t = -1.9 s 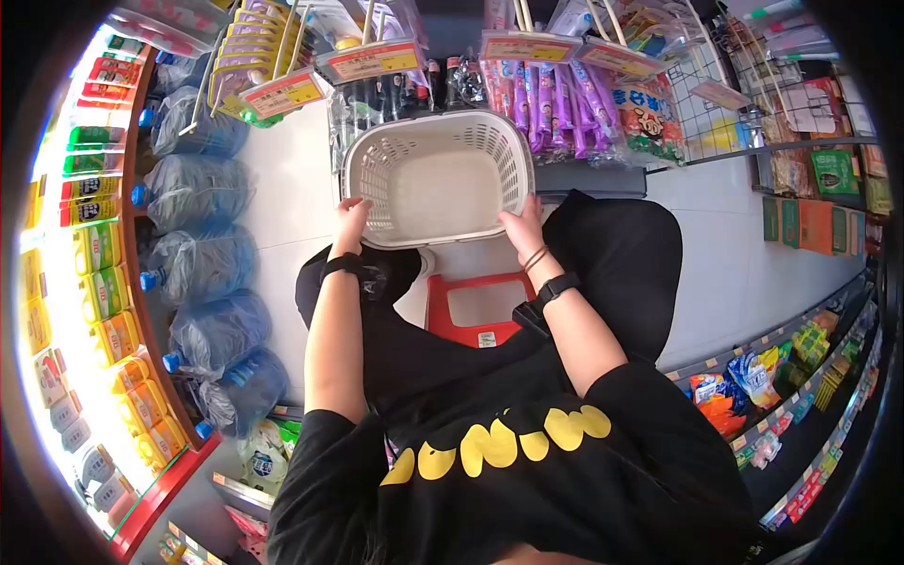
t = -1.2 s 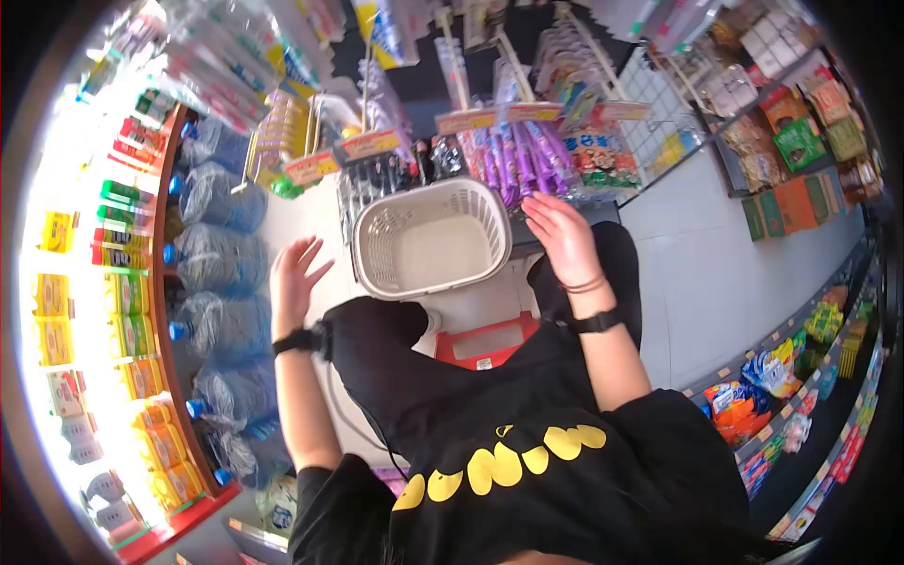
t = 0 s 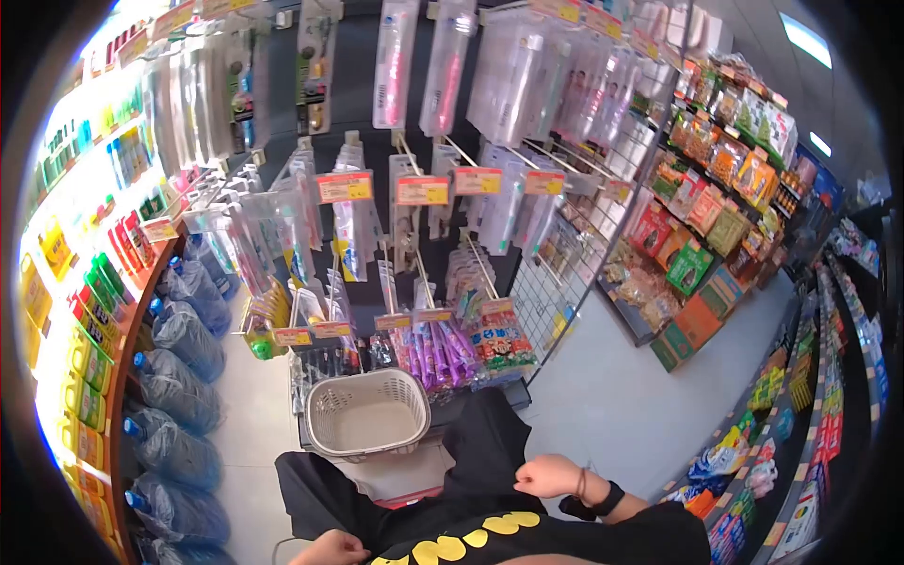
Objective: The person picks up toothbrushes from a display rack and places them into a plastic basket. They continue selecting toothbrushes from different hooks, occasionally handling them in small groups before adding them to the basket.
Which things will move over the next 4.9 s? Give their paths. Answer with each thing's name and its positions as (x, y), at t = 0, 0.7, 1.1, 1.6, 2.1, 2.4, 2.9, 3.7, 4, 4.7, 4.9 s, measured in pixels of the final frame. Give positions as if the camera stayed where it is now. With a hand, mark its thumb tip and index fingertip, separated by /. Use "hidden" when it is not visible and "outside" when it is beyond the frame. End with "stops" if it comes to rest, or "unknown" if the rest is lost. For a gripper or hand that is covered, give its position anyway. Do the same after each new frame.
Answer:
left hand: (367, 552)/(359, 559) (328, 502)/(320, 510) (330, 489)/(322, 496) (326, 491)/(319, 500) (323, 484)/(312, 494) (318, 485)/(308, 506) (319, 490)/(306, 504) (511, 442)/(514, 429) (500, 445)/(501, 433) (480, 459)/(480, 439) (480, 469)/(485, 449)
right hand: (518, 488)/(531, 486) (507, 425)/(519, 428) (493, 492)/(497, 494) (464, 398)/(458, 393) (603, 428)/(566, 382) (397, 351)/(377, 349) (381, 395)/(373, 397) (430, 396)/(425, 397) (436, 398)/(429, 397) (437, 388)/(432, 387) (437, 388)/(432, 387)

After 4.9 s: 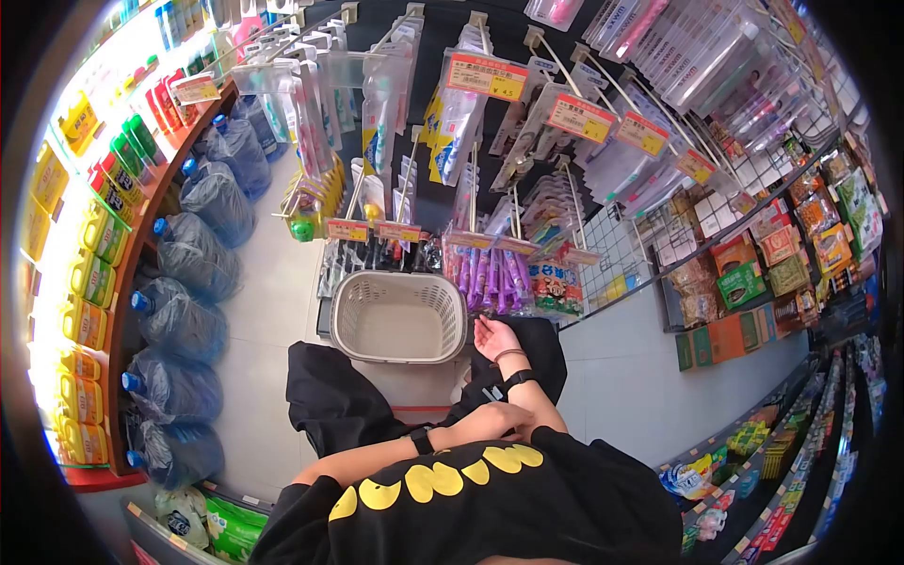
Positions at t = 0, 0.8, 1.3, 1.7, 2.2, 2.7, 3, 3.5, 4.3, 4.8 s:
bunch of packaged toothbrushes: hidden hidden hidden hidden hidden hidden (458, 137) (454, 148) (458, 163) (452, 179)
bunch of packaged toothbrushes: hidden hidden hidden hidden hidden hidden hidden hidden (471, 159) (466, 179)
left hand: (520, 437)/(532, 419) (509, 431)/(530, 411) (510, 441)/(529, 421) (505, 442)/(517, 435) (430, 294)/(431, 253) (493, 133)/(463, 80) (494, 116)/(482, 96) (482, 127)/(467, 99) (482, 116)/(478, 108) (488, 143)/(469, 124)
right hand: (487, 319)/(481, 316) (487, 320)/(482, 317) (486, 321)/(481, 317) (481, 322)/(475, 320) (442, 338)/(433, 338) (460, 172)/(513, 127) (446, 135)/(489, 92) (445, 143)/(483, 99) (454, 142)/(493, 110) (443, 164)/(475, 131)

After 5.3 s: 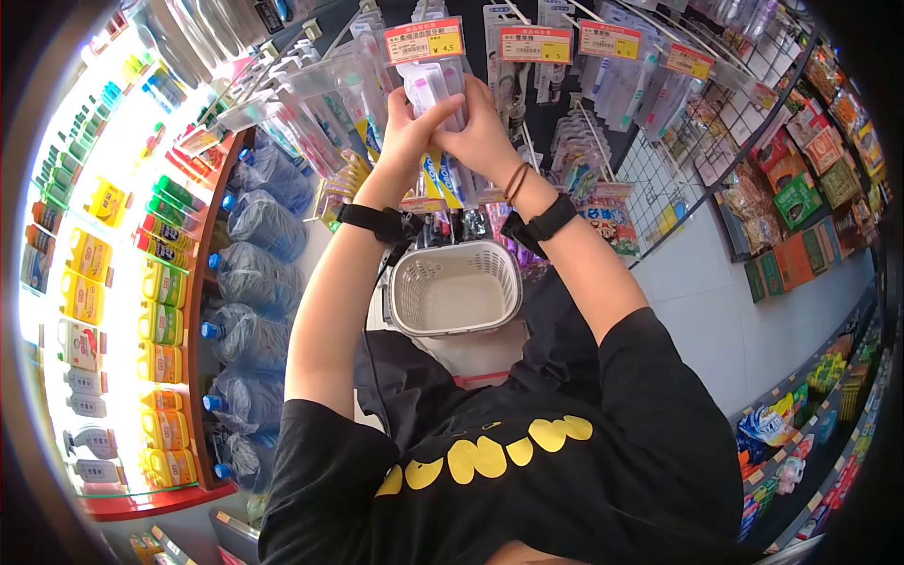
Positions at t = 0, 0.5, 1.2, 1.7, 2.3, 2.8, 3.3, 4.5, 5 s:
bunch of packaged toothbrushes: (438, 141) (433, 149) (438, 159) (440, 175) (434, 308) (451, 304) (454, 315) stops
bunch of packaged toothbrushes: (452, 138) (462, 145) (478, 138) (471, 127) (451, 143) (451, 123) (436, 244) (450, 300) (442, 300)
left hand: (455, 98)/(432, 84) (462, 107)/(448, 87) (446, 119)/(443, 109) (444, 142)/(432, 133) (416, 280)/(416, 279) (426, 282)/(424, 287) (433, 296)/(434, 300) (357, 379)/(357, 372) (363, 375)/(361, 369)
right hand: (424, 132)/(458, 80) (421, 143)/(454, 87) (424, 78)/(436, 45) (407, 65)/(400, 47) (406, 65)/(405, 56) (425, 53)/(417, 61) (419, 210)/(424, 203) (424, 303)/(428, 292) (436, 300)/(430, 288)

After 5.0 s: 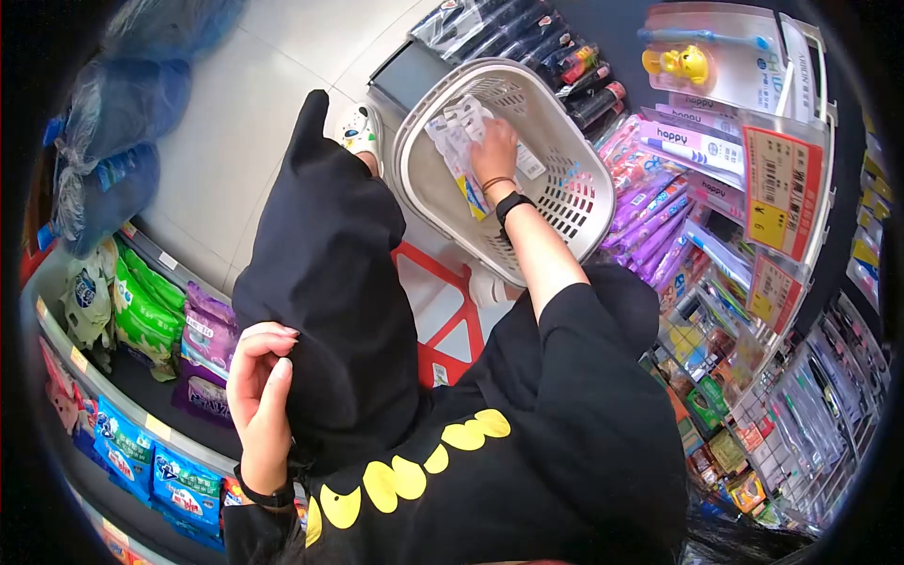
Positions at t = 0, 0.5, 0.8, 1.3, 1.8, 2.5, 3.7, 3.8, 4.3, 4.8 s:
bunch of packaged toothbrushes: (477, 153) (477, 160) (511, 158) (488, 163) (478, 162) (494, 164) (503, 168) stops
left hand: (289, 364)/(288, 345) (293, 360)/(296, 343) (295, 361)/(297, 344) (295, 364)/(299, 347) (293, 363)/(295, 345) (299, 368)/(302, 351) (321, 405)/(332, 389) (325, 407)/(338, 390) outside unknown
right hand: (471, 146)/(481, 123) (465, 156)/(493, 130) (490, 155)/(509, 138) (469, 140)/(478, 128) (443, 116)/(456, 111) (479, 127)/(484, 120) (571, 284)/(577, 248) (623, 404)/(633, 365) (575, 428)/(615, 401) (577, 424)/(616, 393)

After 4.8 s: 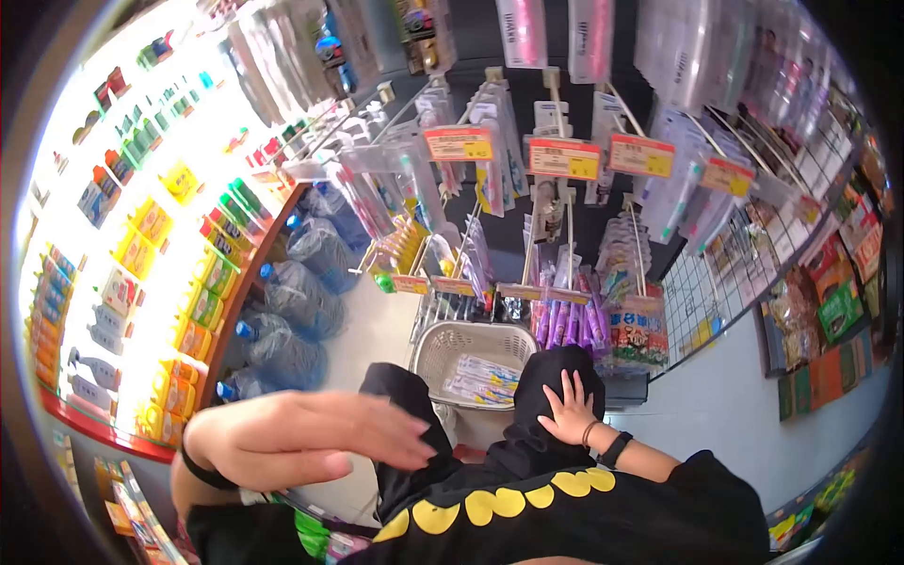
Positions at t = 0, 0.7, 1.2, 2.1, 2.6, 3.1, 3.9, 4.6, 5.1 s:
bunch of packaged toothbrushes: hidden hidden (482, 176) (494, 167) (497, 177) (472, 208) (481, 275) (422, 371) (480, 371)
left hand: (352, 474)/(417, 452) (218, 528)/outside (277, 341)/(310, 304) (495, 141)/(474, 123) (503, 149)/(498, 143) (486, 168)/(470, 155) (487, 274)/(480, 247) (417, 355)/(414, 355) (281, 405)/(282, 399)
right hand: (541, 422)/(548, 389) (572, 410)/(574, 396) (529, 362)/(552, 323) (536, 360)/(530, 351) (540, 372)/(535, 366) (522, 386)/(516, 378) (501, 385)/(519, 352) (439, 399)/(445, 375) (492, 379)/(493, 368)

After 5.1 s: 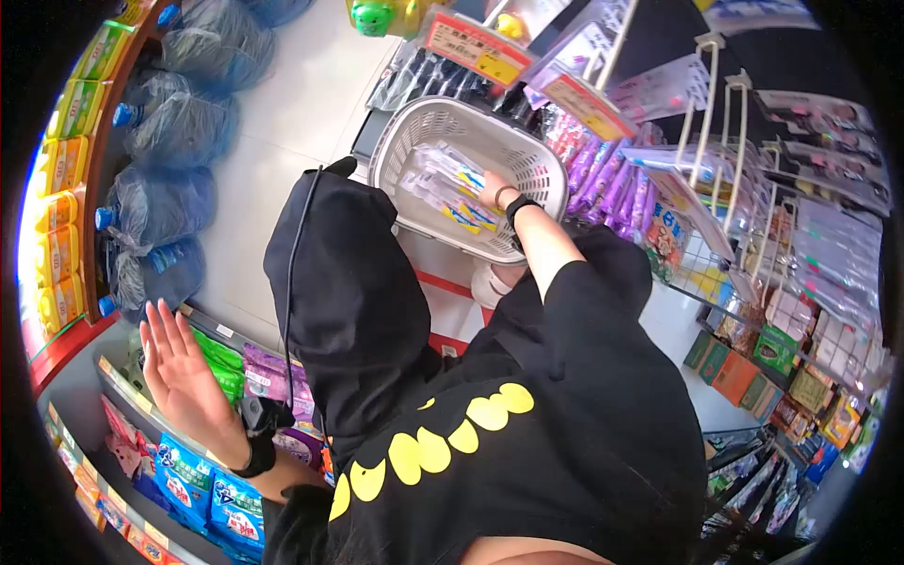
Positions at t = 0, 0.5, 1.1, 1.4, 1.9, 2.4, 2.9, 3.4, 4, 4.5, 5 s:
bunch of packaged toothbrushes: hidden hidden hidden hidden hidden hidden hidden (752, 423) (430, 321) (501, 173) (470, 172)
left hand: (148, 347)/(147, 314) (142, 317)/(151, 269) unknown
right hand: (478, 201)/(482, 182) (491, 187)/(495, 175) (643, 395)/(644, 373) (624, 417)/(627, 400) (616, 416)/(618, 397) (650, 428)/(653, 409) unknown

